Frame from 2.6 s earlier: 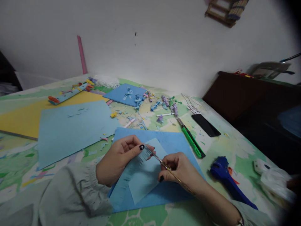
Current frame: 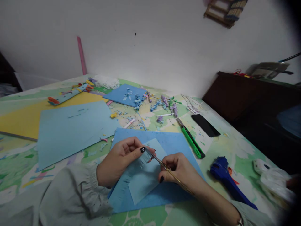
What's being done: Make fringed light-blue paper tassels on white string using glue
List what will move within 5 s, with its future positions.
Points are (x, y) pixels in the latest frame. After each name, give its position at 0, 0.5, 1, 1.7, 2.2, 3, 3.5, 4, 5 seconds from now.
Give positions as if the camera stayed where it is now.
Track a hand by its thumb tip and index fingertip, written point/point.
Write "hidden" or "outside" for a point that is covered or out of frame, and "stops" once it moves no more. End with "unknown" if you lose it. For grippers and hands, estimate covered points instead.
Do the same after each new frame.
gold-handled scissors: (166, 168) (173, 155) (173, 144) (170, 140) (172, 138) stops
fringed light-blue paper strip: (128, 176) (127, 175) (132, 167) (142, 166) (151, 185) (161, 161) (164, 145) (158, 144) (159, 142)
left hand: (148, 147)/(142, 152) (147, 145)/(143, 148) (150, 149)/(145, 148) (153, 161)/(149, 160) (155, 172)/(150, 168) (146, 158)/(143, 160) (143, 142)/(137, 143) (127, 113)/(126, 112) (126, 115)/(127, 112)
right hand: (155, 181)/(169, 177) (162, 161)/(166, 159) (171, 145)/(171, 139) (176, 148)/(171, 141) (154, 164)/(149, 165) (166, 151)/(161, 151) (170, 145)/(165, 146) (168, 145)/(162, 145) (178, 143)/(174, 140)

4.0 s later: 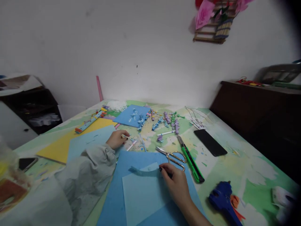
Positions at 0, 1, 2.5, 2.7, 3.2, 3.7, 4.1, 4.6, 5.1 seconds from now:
gold-handled scissors: (171, 157) (170, 156) (170, 162) (157, 176) (159, 177) (158, 179) (160, 191) (156, 194) (157, 196)
left hand: (130, 136)/(130, 135) (130, 136)/(131, 133) (143, 179)/(141, 172) (145, 183)/(143, 178) (145, 179)/(143, 175) (147, 184)/(146, 185) (139, 175)/(136, 177) (138, 174)/(136, 176) (138, 177)/(137, 178)
right hand: (162, 168)/(158, 168) (177, 164)/(173, 161) (160, 166)/(164, 157) (145, 185)/(153, 172) (148, 182)/(155, 171) (146, 183)/(154, 172) (144, 198)/(157, 196) (143, 204)/(156, 206) (142, 209)/(155, 206)

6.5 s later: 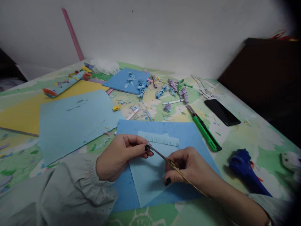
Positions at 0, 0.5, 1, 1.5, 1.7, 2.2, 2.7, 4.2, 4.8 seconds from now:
gold-handled scissors: (174, 166) (173, 162) (173, 160) (178, 159) (177, 159) (175, 161) (177, 167) (175, 159) (174, 159)
small light-blue paper scrap: (150, 148) (150, 148) (159, 159) (162, 157) (162, 158) (162, 160) (151, 146) (151, 146) (161, 158)
left hand: (152, 147)/(151, 146) (151, 147)/(150, 148) (159, 160)/(160, 161) (165, 161)/(164, 159) (164, 160)/(163, 160) (163, 160)/(161, 161) (151, 146)/(149, 146) (151, 145)/(150, 148) (162, 159)/(160, 160)
right hand: (160, 184)/(174, 180) (160, 173)/(172, 174) (158, 166)/(162, 165) (162, 163)/(166, 164) (160, 163)/(164, 164) (161, 166)/(164, 165) (161, 175)/(179, 176) (163, 160)/(173, 169) (163, 167)/(164, 165)

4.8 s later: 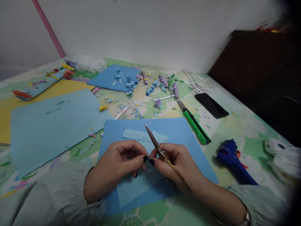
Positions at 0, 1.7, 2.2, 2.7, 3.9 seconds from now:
gold-handled scissors: (163, 156) hidden hidden (174, 132) (136, 146)
left hand: (149, 158)/(148, 158) (100, 65)/(99, 62) (84, 53)/(81, 51) outside (71, 107)/(69, 100)

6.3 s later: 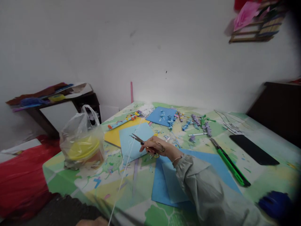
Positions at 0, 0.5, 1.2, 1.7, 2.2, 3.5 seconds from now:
gold-handled scissors: (147, 146) (157, 139) (213, 159) (214, 159) (219, 166) (219, 166)
fringed light-blue paper strip: (178, 161) (178, 161) (178, 161) (178, 161) (178, 161) (183, 166)
blue hot glue gun: (277, 206) (277, 206) (277, 206) (277, 206) (289, 214) outside
length of white string: hidden hidden (201, 158) (206, 177) (197, 182) (182, 179)
right hand: (143, 145)/(142, 153) (151, 140)/(156, 146) (220, 164)/(215, 161) (223, 167)/(216, 164) (279, 217)/(284, 205) outside

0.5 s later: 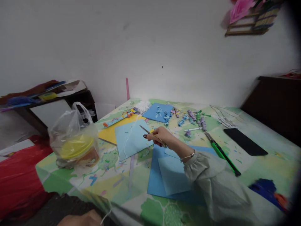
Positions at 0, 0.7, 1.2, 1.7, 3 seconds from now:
gold-handled scissors: (152, 136) (207, 152) (207, 153) (212, 158) (212, 158)
fringed light-blue paper strip: (171, 153) (171, 153) (171, 153) (171, 153) (177, 160)
blue hot glue gun: (267, 191) (267, 191) (267, 191) (273, 199) (300, 214)
length of white string: hidden (194, 152) (199, 170) (191, 174) (177, 172)
right hand: (145, 136)/(150, 142) (213, 157)/(208, 154) (216, 160)/(209, 157) (265, 202)/(269, 191) (299, 225)/(300, 217)

